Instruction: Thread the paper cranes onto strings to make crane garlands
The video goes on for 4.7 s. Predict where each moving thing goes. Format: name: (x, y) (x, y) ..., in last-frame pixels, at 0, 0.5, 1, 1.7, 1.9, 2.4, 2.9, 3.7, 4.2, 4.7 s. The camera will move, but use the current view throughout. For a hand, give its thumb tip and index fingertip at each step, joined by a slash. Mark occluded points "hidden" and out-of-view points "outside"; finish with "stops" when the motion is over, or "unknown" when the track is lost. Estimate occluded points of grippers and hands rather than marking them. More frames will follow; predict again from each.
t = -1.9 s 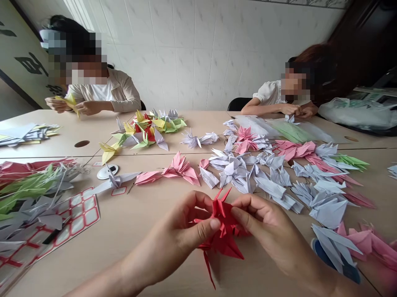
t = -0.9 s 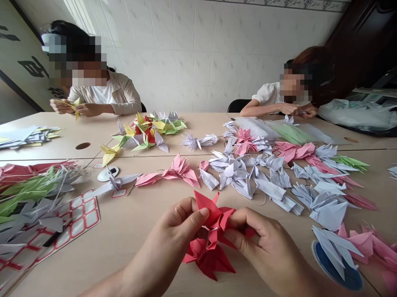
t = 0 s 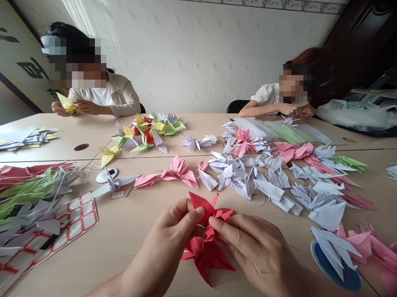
red paper crane garland: (208, 236) (211, 236) (214, 237) (213, 238) (213, 238) (215, 236) (216, 236) (216, 238) (217, 236) (214, 238)
left hand: (206, 207)/(209, 219) (214, 221)/(214, 206) (222, 233)/(215, 221) (220, 229)/(211, 225) (220, 230)/(211, 230) (219, 221)/(205, 231) (214, 219)/(202, 224) (213, 214)/(218, 223) (217, 229)/(210, 227) (218, 227)/(205, 231)
right hand: (232, 231)/(210, 219) (226, 224)/(221, 222) (224, 224)/(220, 227) (223, 223)/(225, 232) (224, 224)/(223, 230) (225, 224)/(239, 234) (229, 229)/(244, 232) (225, 218)/(223, 221) (224, 223)/(219, 238) (222, 231)/(220, 240)

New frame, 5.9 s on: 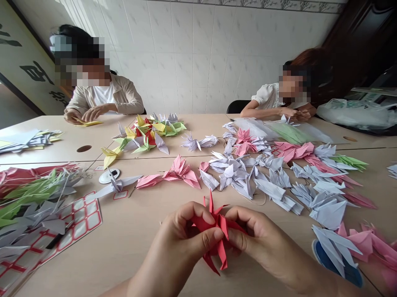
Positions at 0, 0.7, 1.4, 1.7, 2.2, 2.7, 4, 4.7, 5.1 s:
red paper crane garland: (216, 232) (217, 236) (218, 235) (219, 234) (219, 221) (219, 222) (221, 236) stops
left hand: (226, 225)/(214, 230) (222, 223)/(225, 217) (226, 231)/(222, 223) (228, 229)/(223, 223) (210, 208)/(209, 186) (206, 230)/(212, 188) (218, 225)/(217, 213) (223, 232)/(221, 214) (231, 236)/(222, 235)
right hand: (222, 229)/(222, 236) (226, 232)/(231, 247) (223, 232)/(247, 248) (224, 228)/(251, 248) (235, 204)/(233, 226) (235, 201)/(233, 219) (233, 220)/(236, 241) (234, 217)/(241, 226) (231, 220)/(231, 213)

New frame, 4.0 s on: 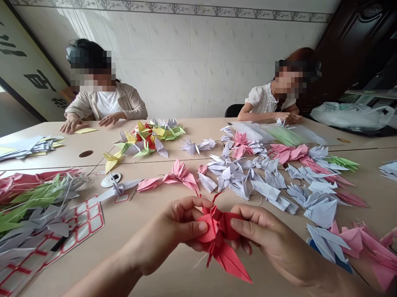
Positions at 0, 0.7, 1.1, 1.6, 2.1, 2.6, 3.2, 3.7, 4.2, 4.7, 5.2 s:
left hand: (214, 223)/(214, 212) (218, 228)/(217, 213) (225, 232)/(218, 233) (228, 234)/(219, 230) (228, 238)/(221, 230) (229, 242)/(218, 231) (226, 232)/(217, 231) (223, 226)/(215, 231) (221, 225)/(214, 227) (222, 225)/(213, 228) (224, 228)/(213, 225)
right hand: (227, 217)/(231, 237) (229, 214)/(235, 223) (226, 217)/(226, 212) (232, 221)/(237, 229) (225, 223)/(227, 233) (221, 233)/(221, 231) (221, 231)/(227, 235) (220, 225)/(228, 235) (222, 224)/(223, 229) (222, 221)/(224, 230) (222, 221)/(223, 227)

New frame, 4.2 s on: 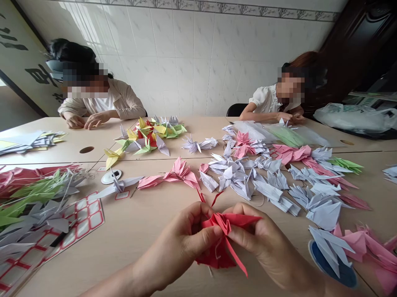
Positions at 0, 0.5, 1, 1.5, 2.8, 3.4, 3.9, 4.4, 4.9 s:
red paper crane garland: (223, 235) (222, 234) (222, 233) (223, 235) (222, 221) (225, 230) (222, 218) (221, 225) (222, 227)
left hand: (224, 225)/(216, 227) (225, 225)/(215, 228) (227, 229)/(215, 225) (224, 224)/(217, 230) (226, 274)/(229, 281) (224, 266)/(228, 276) (208, 207)/(204, 214) (225, 230)/(223, 225) (225, 224)/(222, 229)
right hand: (225, 225)/(225, 229) (225, 221)/(226, 230) (225, 221)/(226, 227) (225, 223)/(227, 231) (240, 195)/(235, 198) (237, 197)/(232, 200) (238, 202)/(231, 183) (232, 228)/(234, 235) (237, 217)/(232, 208)

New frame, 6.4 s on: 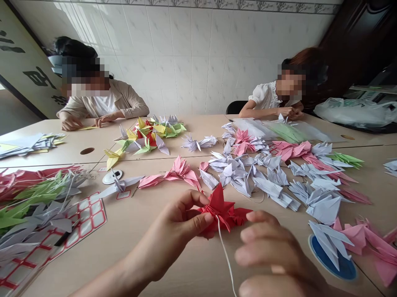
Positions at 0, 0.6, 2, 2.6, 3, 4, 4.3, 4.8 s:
red paper crane garland: (218, 214) (221, 225) (219, 226) (219, 224) (221, 221) (221, 221) (220, 220) (220, 217)
left hand: (215, 211)/(210, 210) (233, 234)/(224, 224) (227, 237)/(227, 227) (230, 229)/(223, 224) (220, 216)/(211, 214) (217, 215)/(211, 216) (218, 216)/(209, 216) (212, 207)/(207, 209)
right hand: (267, 291)/(251, 284) (224, 220)/(230, 224) (224, 228)/(244, 242) (224, 226)/(246, 235) (229, 215)/(246, 225) (227, 212)/(232, 228) (227, 211)/(230, 225) (231, 205)/(231, 215)

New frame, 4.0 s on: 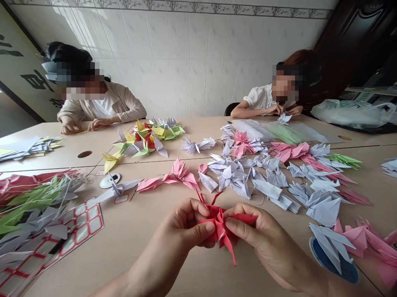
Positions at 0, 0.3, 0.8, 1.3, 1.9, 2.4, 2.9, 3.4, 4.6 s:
red paper crane garland: (220, 225) (219, 225) (219, 221) (218, 220) (218, 219) (216, 217) (214, 216) (215, 223) (170, 250)
left hand: (217, 219)/(210, 220) (217, 220)/(208, 220) (211, 211)/(206, 213) (204, 205)/(198, 206) (204, 205)/(199, 208) (198, 199)/(192, 198) (195, 195)/(187, 196) (186, 200)/(178, 200) (84, 270)/(70, 265)
right hand: (227, 216)/(232, 232) (226, 215)/(230, 229) (230, 208)/(230, 219) (232, 205)/(229, 212) (234, 203)/(233, 216) (237, 195)/(236, 212) (239, 193)/(239, 210) (246, 189)/(240, 197) (244, 238)/(233, 237)

